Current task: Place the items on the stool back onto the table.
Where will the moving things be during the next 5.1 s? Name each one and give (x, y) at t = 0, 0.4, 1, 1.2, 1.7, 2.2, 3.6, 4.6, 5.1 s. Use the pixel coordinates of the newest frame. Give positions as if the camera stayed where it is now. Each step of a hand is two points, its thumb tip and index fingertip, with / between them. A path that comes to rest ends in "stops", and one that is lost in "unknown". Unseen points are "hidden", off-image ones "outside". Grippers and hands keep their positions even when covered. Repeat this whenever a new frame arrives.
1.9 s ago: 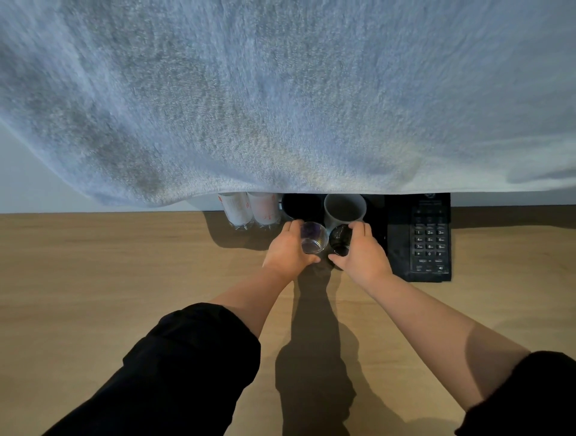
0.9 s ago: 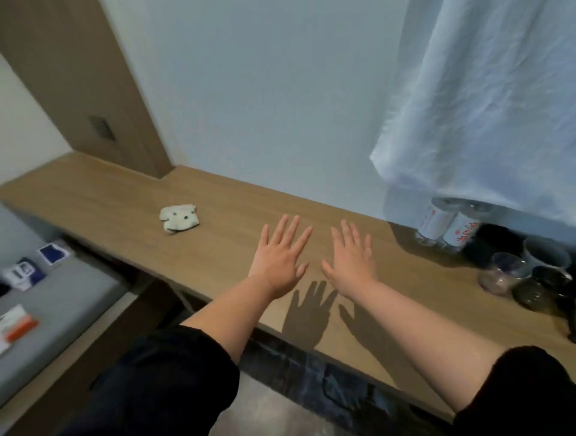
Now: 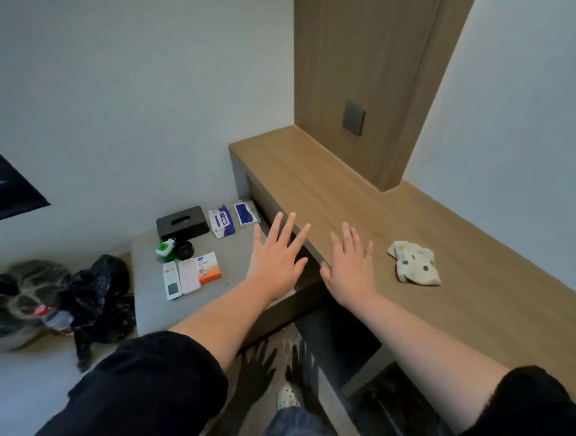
green and white plug-in mosquito repellent: (166, 250) (166, 250) (166, 250) (166, 250) (172, 248) (177, 232) (505, 284) outside outside
round black ashtray: (184, 250) (184, 250) (184, 250) (184, 250) (181, 249) (191, 234) (542, 332) outside outside
left hand: (308, 254)/(308, 219) (241, 208)/(237, 183) (169, 224)/(161, 208) (165, 239)/(158, 225) (171, 251)/(168, 246) (177, 235)/(175, 230) (502, 298)/(509, 272) outside outside
right hand: (321, 260)/(332, 229) (259, 217)/(267, 195) (203, 221)/(209, 203) (193, 235)/(200, 218) (175, 256)/(185, 237) (192, 243)/(198, 228) (522, 347)/(562, 316) outside outside

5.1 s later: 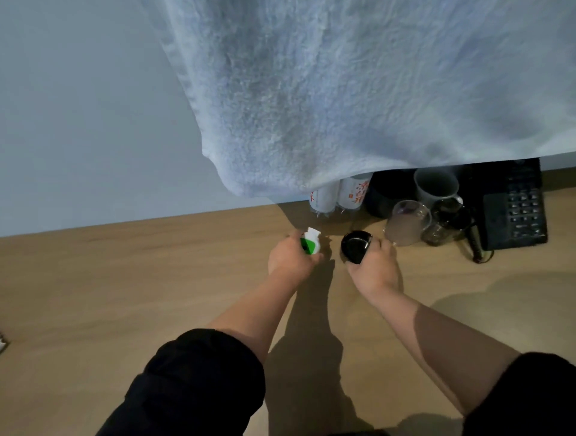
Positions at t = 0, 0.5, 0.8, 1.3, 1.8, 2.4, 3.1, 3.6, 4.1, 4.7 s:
green and white plug-in mosquito repellent: (310, 243) (328, 225) (335, 224) (338, 219) (331, 228) stops
round black ashtray: (356, 246) (364, 235) (366, 232) (368, 228) (366, 231) stops
left hand: (322, 252)/(302, 230) (337, 230)/(319, 217) (342, 229)/(329, 215) (341, 224)/(326, 203) (311, 248)/(301, 211) outside outside outside outside outside
right hand: (349, 261)/(373, 238) (365, 246)/(369, 240) (369, 244)/(374, 245) (370, 241)/(373, 236) (329, 234)/(333, 192) (42, 432)/(37, 360) outside outside outside outside

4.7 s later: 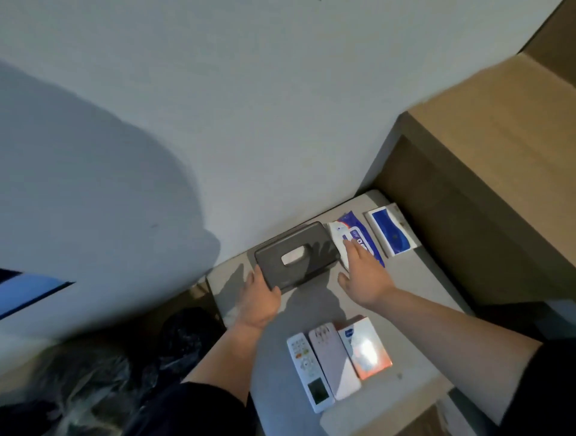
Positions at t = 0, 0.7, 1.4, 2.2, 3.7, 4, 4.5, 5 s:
black tissue box: (295, 256) (296, 257) (354, 221) outside hidden hidden hidden hidden
left hand: (275, 286)/(258, 267) (281, 270)/(268, 273) (328, 238)/(321, 240) outside unknown
right hand: (336, 271)/(344, 237) (319, 276)/(328, 247) (395, 233)/(418, 213) outside unknown

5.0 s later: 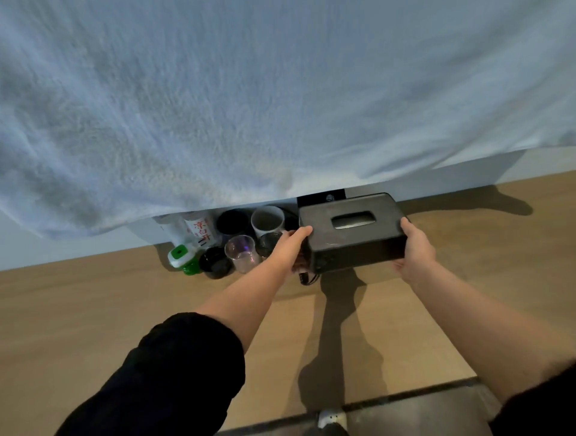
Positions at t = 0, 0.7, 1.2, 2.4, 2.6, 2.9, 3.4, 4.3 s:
black tissue box: (353, 230) (402, 240) (385, 232) (382, 211) (387, 210) (387, 210) (387, 210) hidden
left hand: (311, 228)/(308, 235) (387, 245)/(377, 239) (376, 237)/(372, 249) (396, 229)/(381, 211) (392, 245)/(378, 216) (325, 283)/(309, 245) outside outside
right hand: (396, 221)/(400, 234) (456, 230)/(450, 235) (438, 225)/(438, 232) (418, 223)/(417, 208) (404, 231)/(400, 201) (345, 261)/(342, 226) (80, 424)/(79, 355) outside

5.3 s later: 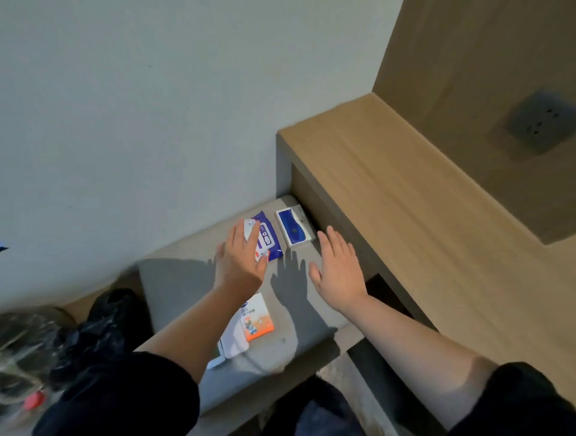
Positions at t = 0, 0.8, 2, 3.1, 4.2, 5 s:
blue and white wet wipes pack: (264, 237) (264, 240) (325, 244) outside hidden hidden
blue and white tissue pack: (294, 226) (293, 225) (392, 258) hidden hidden hidden
left hand: (265, 251)/(253, 220) (262, 241)/(257, 248) (320, 250)/(317, 245) outside unknown
right hand: (311, 257)/(321, 227) (293, 236)/(309, 228) (379, 267)/(391, 270) unknown

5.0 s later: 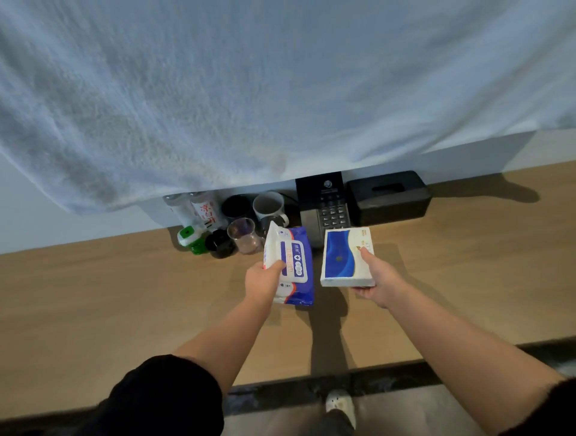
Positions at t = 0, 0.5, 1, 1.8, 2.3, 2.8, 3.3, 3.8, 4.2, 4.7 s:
blue and white wet wipes pack: (289, 264) (358, 220) (396, 216) (420, 218) (473, 203) (474, 206) (466, 205) (471, 200) (478, 198) (478, 198)
blue and white tissue pack: (347, 256) (435, 204) (465, 204) (446, 198) (452, 186) (451, 192) (452, 190) (470, 179) (475, 194) (486, 225)
left hand: (283, 263)/(276, 265) (358, 214)/(350, 219) (403, 212)/(397, 216) (432, 212)/(419, 218) (476, 200)/(466, 204) (444, 223)/(453, 198) (446, 218)/(451, 199) (461, 209)/(465, 186) (437, 198)/(427, 165) (260, 297)/(239, 256)
right hand: (356, 250)/(357, 260) (448, 200)/(441, 211) (474, 207)/(477, 214) (462, 206)/(465, 202) (493, 193)/(492, 195) (491, 195)/(494, 196) (475, 196)/(471, 181) (479, 190)/(477, 176) (447, 188)/(443, 166) (279, 278)/(270, 237)

